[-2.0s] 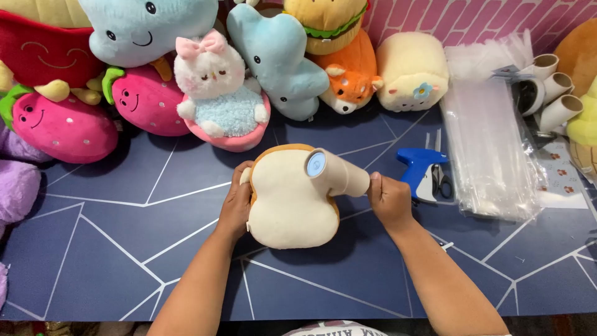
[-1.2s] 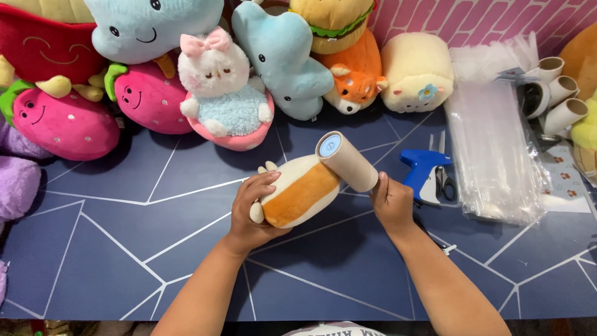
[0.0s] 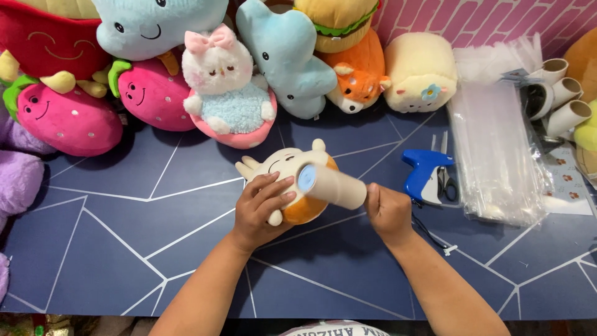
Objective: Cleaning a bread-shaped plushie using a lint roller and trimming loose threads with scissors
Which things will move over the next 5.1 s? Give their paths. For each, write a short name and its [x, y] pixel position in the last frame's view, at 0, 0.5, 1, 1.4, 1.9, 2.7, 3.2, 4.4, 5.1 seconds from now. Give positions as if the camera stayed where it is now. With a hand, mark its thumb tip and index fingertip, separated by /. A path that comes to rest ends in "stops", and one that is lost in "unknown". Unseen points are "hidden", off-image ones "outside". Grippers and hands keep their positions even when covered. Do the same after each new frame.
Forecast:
bread slice plushie: [296, 185] [310, 199] [295, 179] [291, 181] [297, 182] [303, 191] [303, 192] [311, 196] [315, 196]
lint roller with blue handle: [333, 187] [338, 155] [341, 150] [343, 144] [320, 175] [329, 208] [343, 202] [328, 200] [325, 180]
left hand: [302, 210]/[297, 194] [307, 226]/[291, 207] [291, 209]/[247, 180] [279, 198]/[249, 172] [274, 189]/[252, 159] [273, 187]/[271, 173] [271, 191]/[272, 179] [286, 209]/[278, 173] [290, 225]/[280, 178]
right hand: [371, 184]/[372, 208] [367, 176]/[372, 194] [369, 169]/[364, 198] [359, 176]/[354, 195] [352, 189]/[357, 187] [368, 185]/[384, 205] [379, 178]/[394, 199] [374, 183]/[387, 207] [376, 182]/[384, 207]

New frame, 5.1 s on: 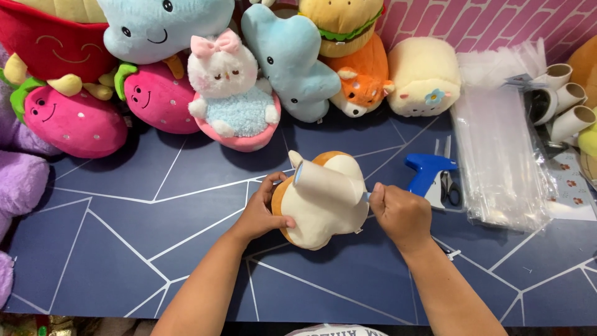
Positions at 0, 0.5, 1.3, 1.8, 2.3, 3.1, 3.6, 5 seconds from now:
bread slice plushie: [320, 200] [319, 190] [314, 190] [313, 188] [315, 192] [319, 189] stops
lint roller with blue handle: [329, 184] [320, 216] [342, 173] [353, 171] [355, 167] [317, 208] [316, 203] [356, 161]
left hand: [295, 228]/[285, 181] [279, 183]/[284, 173] [278, 184]/[280, 173] [276, 184]/[280, 165] [283, 195]/[285, 165] [308, 231]/[294, 167] [302, 219]/[290, 164] [292, 201]/[284, 162]
right hand: [380, 186]/[389, 212] [364, 197]/[380, 215] [385, 178]/[396, 202] [391, 175]/[403, 199] [395, 173]/[403, 200] [364, 196]/[377, 219] [365, 194]/[377, 215] [391, 171]/[399, 198]

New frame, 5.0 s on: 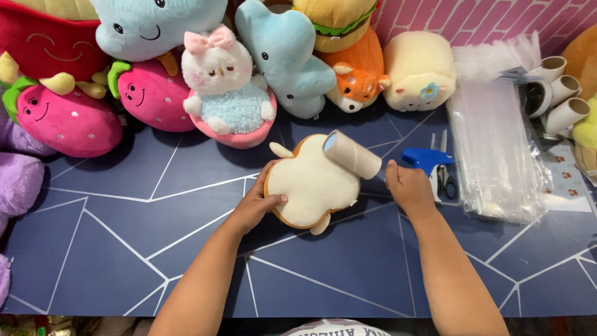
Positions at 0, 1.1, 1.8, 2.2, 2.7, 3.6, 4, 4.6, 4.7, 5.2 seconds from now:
lint roller with blue handle: [353, 156] [336, 174] [323, 194] [330, 194] [348, 156] [344, 153] [342, 178] [331, 194] [323, 216] [315, 215]
left hand: [288, 197]/[280, 158] [298, 215]/[292, 166] [289, 202]/[285, 159] [291, 199]/[285, 158] [289, 198]/[284, 157] [282, 188]/[274, 161] [279, 183]/[271, 160] [275, 177]/[276, 153] [275, 176]/[280, 152] [275, 179]/[290, 160]
right hand: [388, 166]/[396, 192] [381, 176]/[392, 201] [368, 184]/[382, 205] [375, 179]/[388, 201] [387, 167]/[396, 195] [384, 167]/[389, 198] [382, 172]/[395, 195] [375, 179]/[392, 202] [367, 190]/[384, 208] [363, 194]/[378, 213]

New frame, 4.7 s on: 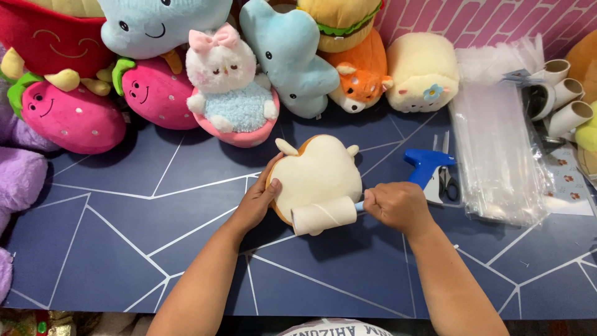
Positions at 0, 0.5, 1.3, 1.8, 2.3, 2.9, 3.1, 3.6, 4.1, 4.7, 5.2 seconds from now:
bread slice plushie: [314, 181] [321, 187] [323, 190] [319, 187] [321, 177] [316, 184] stops
lint roller with blue handle: [325, 216] [316, 215] [354, 148] [348, 156] [387, 133] [354, 157] stops
left hand: [277, 175]/[283, 151] [277, 178]/[292, 159] [281, 193]/[291, 165] [300, 205]/[290, 163] [302, 209]/[302, 184] [309, 220]/[308, 185] [310, 222]/[310, 193] [285, 186]/[274, 177] [251, 175]/[229, 150] [256, 171]/[257, 167] [289, 194]/[246, 144]
right hand: [369, 190]/[385, 208] [365, 194]/[379, 213] [397, 166]/[399, 197] [389, 168]/[394, 197] [419, 155]/[411, 184] [394, 167]/[402, 195] stops

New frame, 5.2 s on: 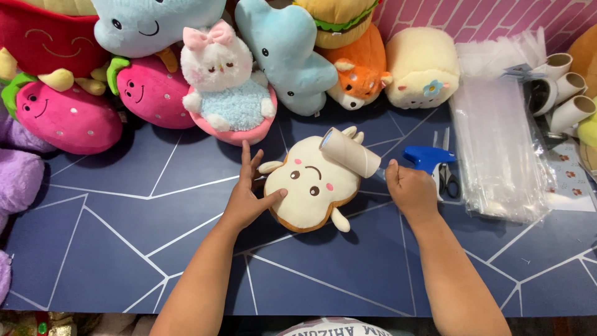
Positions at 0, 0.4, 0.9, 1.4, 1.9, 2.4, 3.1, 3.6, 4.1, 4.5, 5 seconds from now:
bread slice plushie: [312, 184] [309, 184] [300, 172] [309, 175] [305, 166] [304, 173] [302, 173] [304, 177] [308, 176] [314, 179] [306, 174]
lint roller with blue handle: [351, 153] [346, 157] [352, 146] [350, 148] [295, 209] [305, 212] [328, 173] [342, 155] [337, 163] [355, 144] [335, 159]
left hand: [286, 193]/[243, 142] [294, 195]/[274, 167] [295, 203]/[269, 162] [308, 212]/[291, 168] [264, 171]/[268, 154] [259, 164]/[266, 150] [276, 175]/[269, 166] [287, 191]/[273, 173] [306, 205]/[283, 173] [311, 218]/[292, 172] [302, 216]/[279, 161]
right hand: [392, 164]/[399, 193] [391, 167]/[399, 194] [391, 165]/[392, 193] [390, 166]/[387, 191] [339, 196]/[354, 214] [345, 193]/[360, 207] [369, 172]/[378, 196] [380, 166]/[386, 196] [380, 173]/[386, 201] [396, 164]/[396, 193] [374, 170]/[379, 196]

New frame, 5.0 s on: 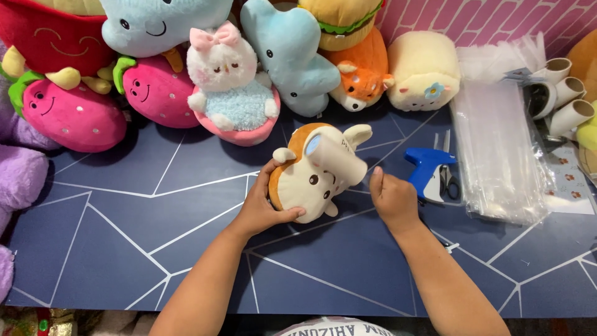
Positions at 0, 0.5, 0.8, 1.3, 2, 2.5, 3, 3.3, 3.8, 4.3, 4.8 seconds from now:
bread slice plushie: [309, 174] [309, 173] [308, 174] [309, 178] [306, 179] [313, 184] [310, 171] [302, 162] [301, 172] [306, 174] [307, 175]
lint roller with blue handle: [337, 160] [327, 173] [326, 180] [348, 149] [340, 161] [357, 142] [358, 144] [335, 177] [342, 161] [354, 143] [354, 143]
left hand: [304, 215]/[281, 161] [291, 197]/[277, 154] [285, 189]/[276, 154] [282, 190]/[279, 155] [279, 191]/[277, 155] [293, 212]/[289, 168] [298, 208]/[289, 169] [290, 197]/[298, 175] [292, 204]/[304, 188] [297, 206]/[309, 194] [299, 206]/[310, 195]
right hand: [375, 171]/[380, 197] [367, 175]/[375, 198] [367, 177]/[377, 200] [386, 163]/[392, 190] [381, 170]/[388, 198] [396, 163]/[399, 193] [394, 165]/[392, 194] [376, 178]/[382, 204] [376, 173]/[381, 198] [388, 166]/[387, 194] [387, 164]/[389, 192]

